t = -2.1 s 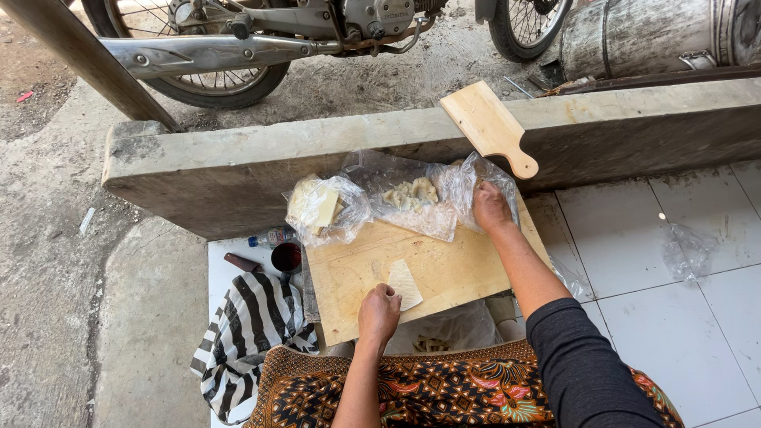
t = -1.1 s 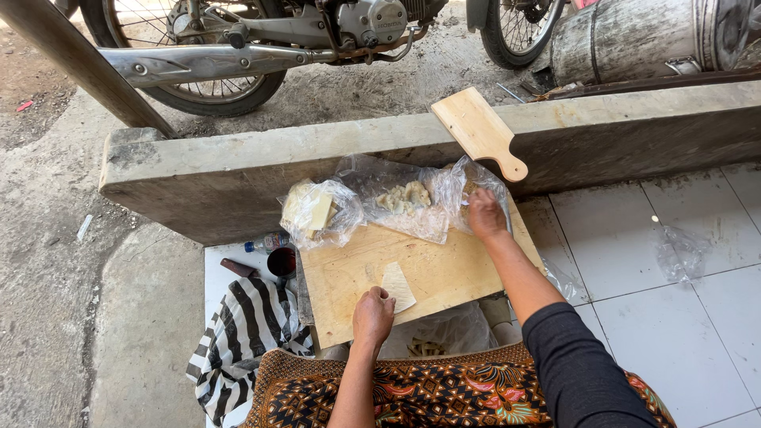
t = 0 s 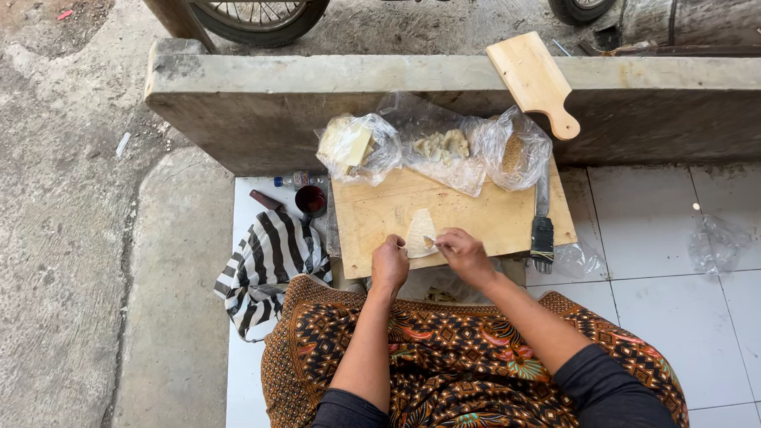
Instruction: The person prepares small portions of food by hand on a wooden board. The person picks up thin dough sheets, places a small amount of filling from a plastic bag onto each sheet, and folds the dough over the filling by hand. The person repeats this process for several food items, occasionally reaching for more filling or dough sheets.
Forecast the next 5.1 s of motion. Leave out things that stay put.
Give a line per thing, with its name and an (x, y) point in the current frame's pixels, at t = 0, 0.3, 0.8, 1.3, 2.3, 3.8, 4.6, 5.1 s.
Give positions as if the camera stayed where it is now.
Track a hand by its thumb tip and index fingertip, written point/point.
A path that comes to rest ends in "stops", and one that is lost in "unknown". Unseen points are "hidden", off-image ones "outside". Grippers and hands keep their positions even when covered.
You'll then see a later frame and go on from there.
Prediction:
small white plastic spoon: (432, 243) (418, 241) (524, 159) hidden hidden hidden hidden hidden
right hand: (439, 247)/(436, 241) (432, 258)/(424, 246) (539, 165)/(532, 156) (432, 251)/(442, 251) (424, 250)/(424, 241) (423, 244)/(422, 237) (426, 243)/(424, 238) (426, 256)/(425, 234)

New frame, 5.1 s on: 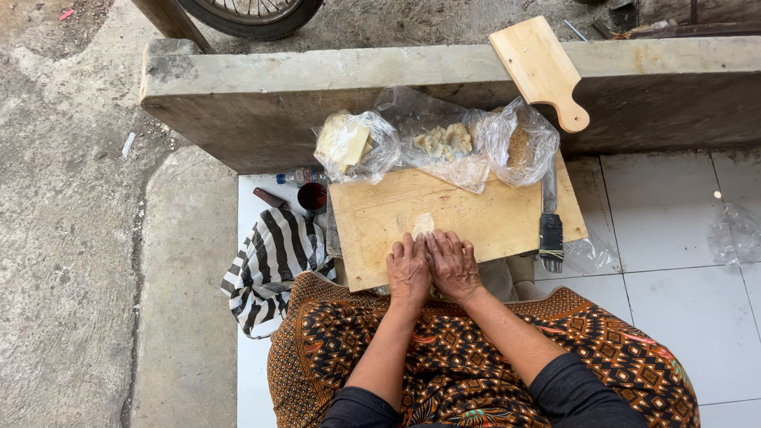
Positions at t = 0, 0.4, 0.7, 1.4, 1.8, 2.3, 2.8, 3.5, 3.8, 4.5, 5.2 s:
thin dough sheet: (423, 227) (423, 223) (424, 224) (441, 253) hidden hidden hidden hidden hidden hidden hidden
left hand: (420, 257)/(416, 237) (424, 252)/(417, 227) (423, 239)/(417, 217) (438, 344)/(433, 341) (439, 366)/(434, 363) (438, 338)/(439, 327) (408, 275)/(393, 262) (407, 267)/(393, 251) (406, 271)/(393, 256) stops
right hand: (431, 255)/(430, 232) (428, 252)/(429, 226) (427, 240)/(429, 214) (449, 256)/(453, 253) (475, 284)/(478, 280) (457, 312)/(465, 309) (370, 158)/(368, 153) (367, 127)/(372, 132) (367, 152)/(366, 143) (366, 147)/(377, 140) (371, 141)/(385, 140)

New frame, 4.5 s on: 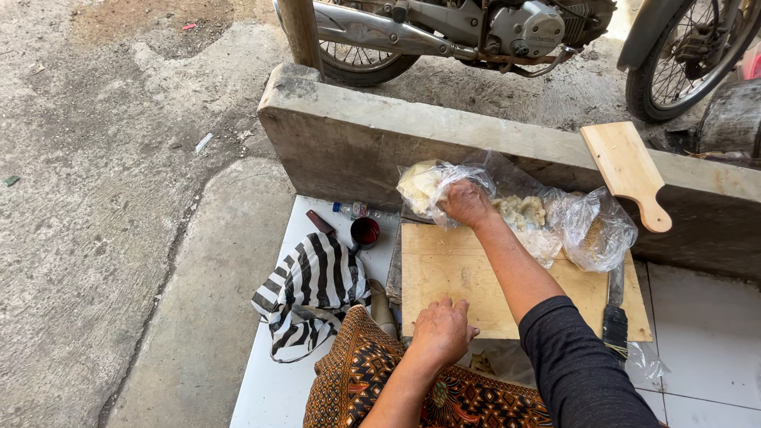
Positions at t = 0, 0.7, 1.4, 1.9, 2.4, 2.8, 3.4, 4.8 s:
stack of wedge-shaped dough sheets: hidden hidden (467, 190) (507, 258) (451, 261) (444, 283) stops
thin dough sheet: hidden hidden hidden (482, 276) (408, 280) (415, 278) (505, 299) (486, 303)
left hand: (476, 331)/(462, 307) (477, 330)/(464, 306) (475, 321)/(463, 305) (467, 279)/(468, 290) (398, 274)/(398, 283) (415, 278)/(409, 277) (455, 293)/(455, 291) (473, 334)/(478, 318)
right hand: (440, 200)/(451, 196) (443, 195)/(455, 198) (480, 193)/(480, 188) (515, 274)/(509, 267) (465, 271)/(455, 261) (469, 288)/(450, 274) (517, 297)/(516, 286) (517, 238)/(501, 212)

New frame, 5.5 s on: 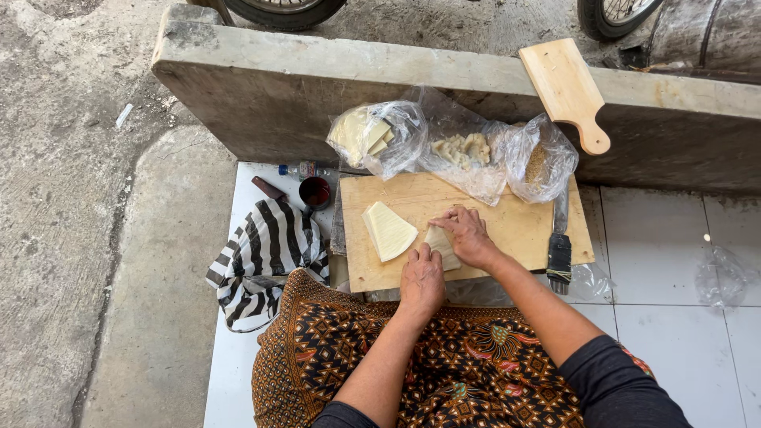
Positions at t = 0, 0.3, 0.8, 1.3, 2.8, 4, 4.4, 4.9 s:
small white plastic spoon: hidden hidden hidden hidden hidden (491, 216) (440, 254) (532, 188)
left hand: (433, 276)/(434, 260) (431, 279)/(433, 259) (430, 275)/(431, 259) (430, 270)/(431, 256) (437, 268)/(428, 258) (417, 261)/(404, 259) stops
right hand: (459, 235)/(433, 224) (454, 243)/(439, 217) (462, 252)/(440, 234) (459, 273)/(444, 254) (523, 157)/(525, 153) (496, 213)/(494, 211) (443, 256)/(442, 249) (543, 190)/(542, 177)

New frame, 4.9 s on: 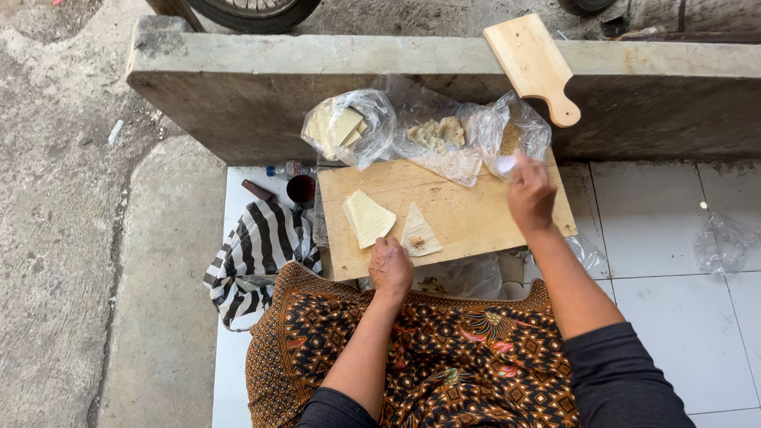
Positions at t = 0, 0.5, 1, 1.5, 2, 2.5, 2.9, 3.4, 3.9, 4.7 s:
small white plastic spoon: (507, 164) (507, 156) (499, 149) stops
left hand: (403, 248)/(394, 247) (407, 243)/(403, 239) (414, 241)/(406, 230) (412, 243)/(413, 240) (409, 243)/(408, 236) (407, 241)/(405, 232) (409, 241)/(412, 240) (410, 238)/(410, 231) (411, 241)/(410, 242) (406, 238)/(407, 235)
right hand: (520, 166)/(518, 152) (523, 170)/(519, 153) (432, 250)/(441, 246) (432, 247)/(439, 241) (430, 249)/(422, 231) (433, 251)/(422, 238) (428, 245)/(422, 237) (424, 236)/(423, 230) (421, 239)/(422, 235) (421, 237)/(420, 230)

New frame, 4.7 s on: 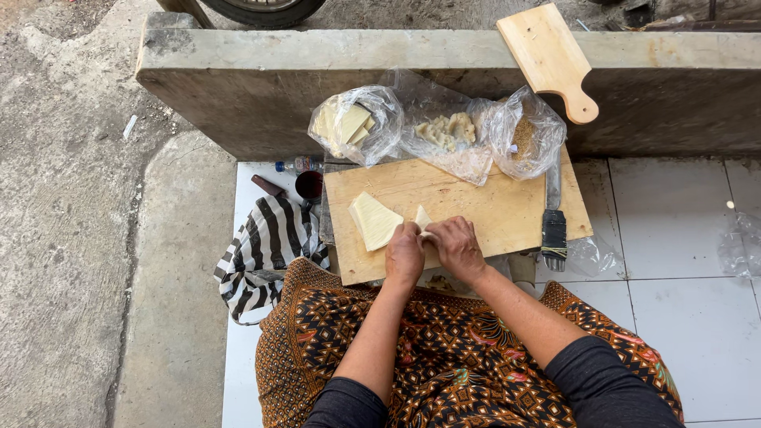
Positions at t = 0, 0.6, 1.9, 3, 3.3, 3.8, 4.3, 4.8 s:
left hand: (415, 238)/(417, 235) (424, 247)/(412, 218) (362, 251)/(362, 249) (417, 245)/(417, 233) (421, 264)/(426, 255) (428, 258)/(428, 252) stops
right hand: (430, 238)/(430, 230) (432, 249)/(429, 222) (437, 261)/(442, 256) (448, 208)/(446, 202) (452, 158)/(432, 135) (476, 173)/(460, 171) (464, 233)/(441, 210) (460, 236)/(432, 221)

